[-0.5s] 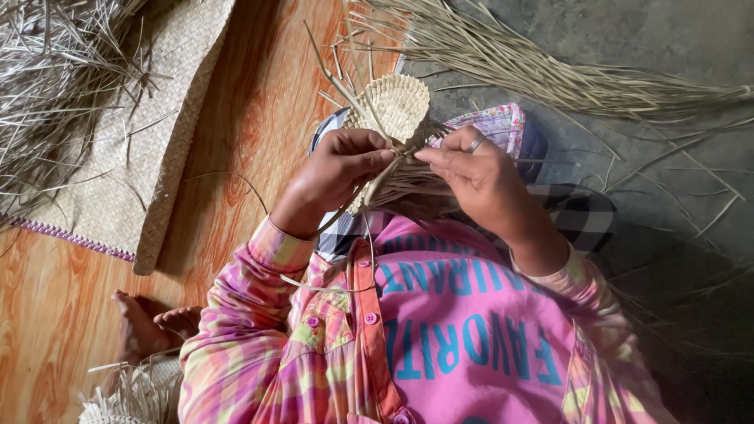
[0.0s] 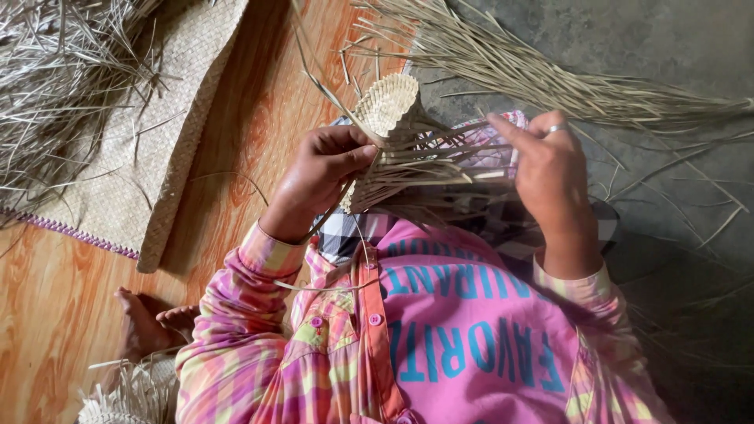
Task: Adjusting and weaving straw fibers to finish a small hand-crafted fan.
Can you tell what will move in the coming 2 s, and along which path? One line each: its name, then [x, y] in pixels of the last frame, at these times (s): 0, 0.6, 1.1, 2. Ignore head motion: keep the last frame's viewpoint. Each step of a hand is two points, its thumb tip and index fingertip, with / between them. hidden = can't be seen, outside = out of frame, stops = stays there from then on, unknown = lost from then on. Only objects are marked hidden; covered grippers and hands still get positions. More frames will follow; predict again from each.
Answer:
left hand: [379, 153]/[376, 150] [384, 155]/[387, 156] [393, 158]/[391, 158] [395, 153]/[394, 154]
right hand: [524, 139]/[490, 118] [615, 133]/[622, 124] [439, 158]/[413, 153] [417, 150]/[411, 147]

